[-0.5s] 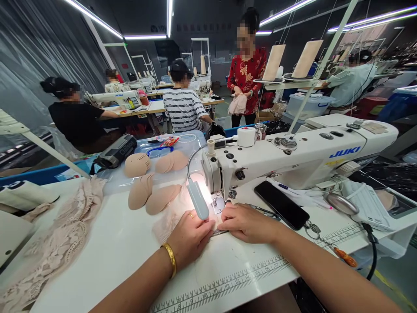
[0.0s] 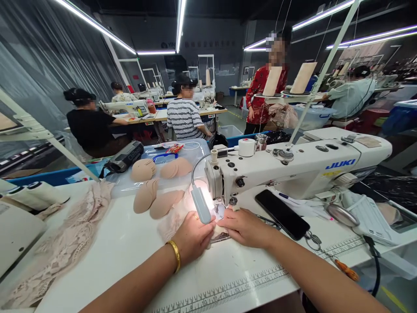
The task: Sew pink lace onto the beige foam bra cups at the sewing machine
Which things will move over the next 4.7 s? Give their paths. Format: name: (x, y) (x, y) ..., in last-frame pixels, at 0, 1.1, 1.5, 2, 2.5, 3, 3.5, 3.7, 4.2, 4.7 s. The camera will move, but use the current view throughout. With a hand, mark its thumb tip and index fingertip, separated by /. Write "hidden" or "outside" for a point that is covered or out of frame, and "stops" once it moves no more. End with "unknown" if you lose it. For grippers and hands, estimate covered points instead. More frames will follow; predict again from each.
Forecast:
lace-covered beige bra cup: (179, 217) hidden hidden hidden (208, 291) (212, 290) (216, 284) (217, 284) (219, 281) (210, 259)
right hand: (230, 225)/(225, 231) (221, 213)/(221, 212) unknown

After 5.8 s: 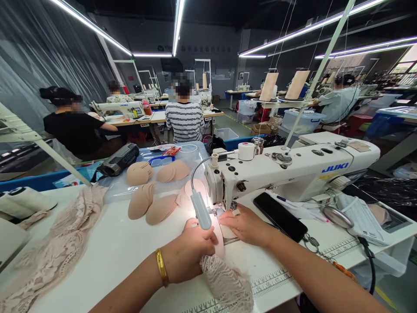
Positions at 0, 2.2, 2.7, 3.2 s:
lace-covered beige bra cup: (218, 248) (217, 231) (217, 227) (194, 209)
right hand: (230, 221)/(220, 227) (234, 224)/(225, 228) (233, 214)/(227, 216) (223, 236)/(214, 231)

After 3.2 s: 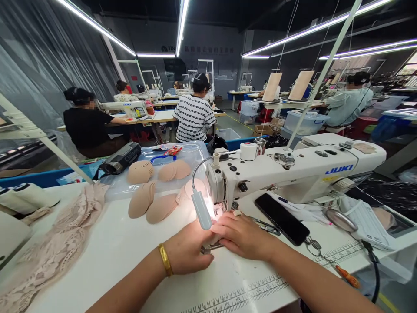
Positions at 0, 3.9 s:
lace-covered beige bra cup: (194, 209) (189, 196)
left hand: (209, 252)/(223, 241) (187, 208)/(194, 203)
right hand: (224, 236)/(214, 231) (231, 225)/(226, 228)

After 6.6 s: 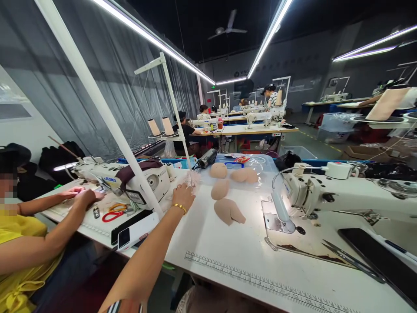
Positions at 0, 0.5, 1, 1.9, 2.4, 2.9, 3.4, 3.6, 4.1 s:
pink lace piece: hidden hidden hidden (267, 236) (268, 249) (256, 265) (268, 267) (264, 258) (265, 249)
beige foam bra cup: (229, 210) (229, 210) (229, 210) (229, 210) (229, 210) (229, 210) (229, 210) (231, 207) (235, 194)
metal thread snips: (352, 260) (352, 260) (324, 240) (304, 246) (329, 234) stops

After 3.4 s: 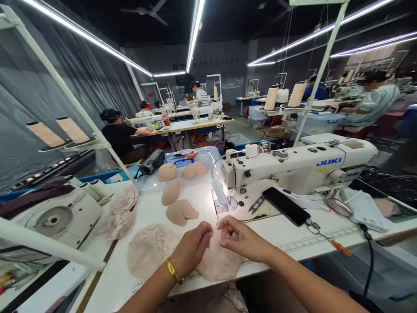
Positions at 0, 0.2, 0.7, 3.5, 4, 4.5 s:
pink lace piece: (218, 258) (215, 251) (216, 241) hidden hidden (224, 200)
beige foam bra cup: (181, 211) (185, 212) (188, 195) hidden hidden hidden
left hand: (208, 230)/(209, 235) (185, 221)/(195, 216) (192, 199)/(184, 202) unknown
right hand: (222, 240)/(221, 232) (221, 227)/(221, 220) (225, 213)/(224, 210) unknown

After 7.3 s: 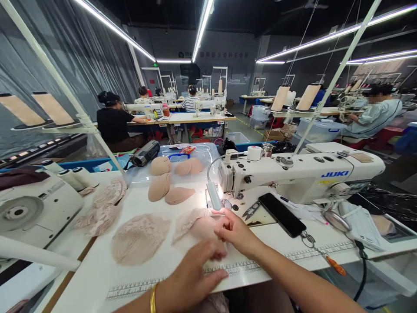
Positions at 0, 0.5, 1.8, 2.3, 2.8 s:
pink lace piece: (195, 226) (214, 263) (216, 247) (236, 262) (232, 245)
beige foam bra cup: (205, 229) (216, 268) (219, 251) (227, 251) (227, 228)
left hand: (223, 265)/(226, 255) (213, 260)/(215, 240) (211, 227)/(212, 225) unknown
right hand: (214, 227)/(213, 215) (225, 245)/(215, 230) (226, 255)/(230, 226) (229, 237)/(221, 233) (235, 215)/(228, 220)

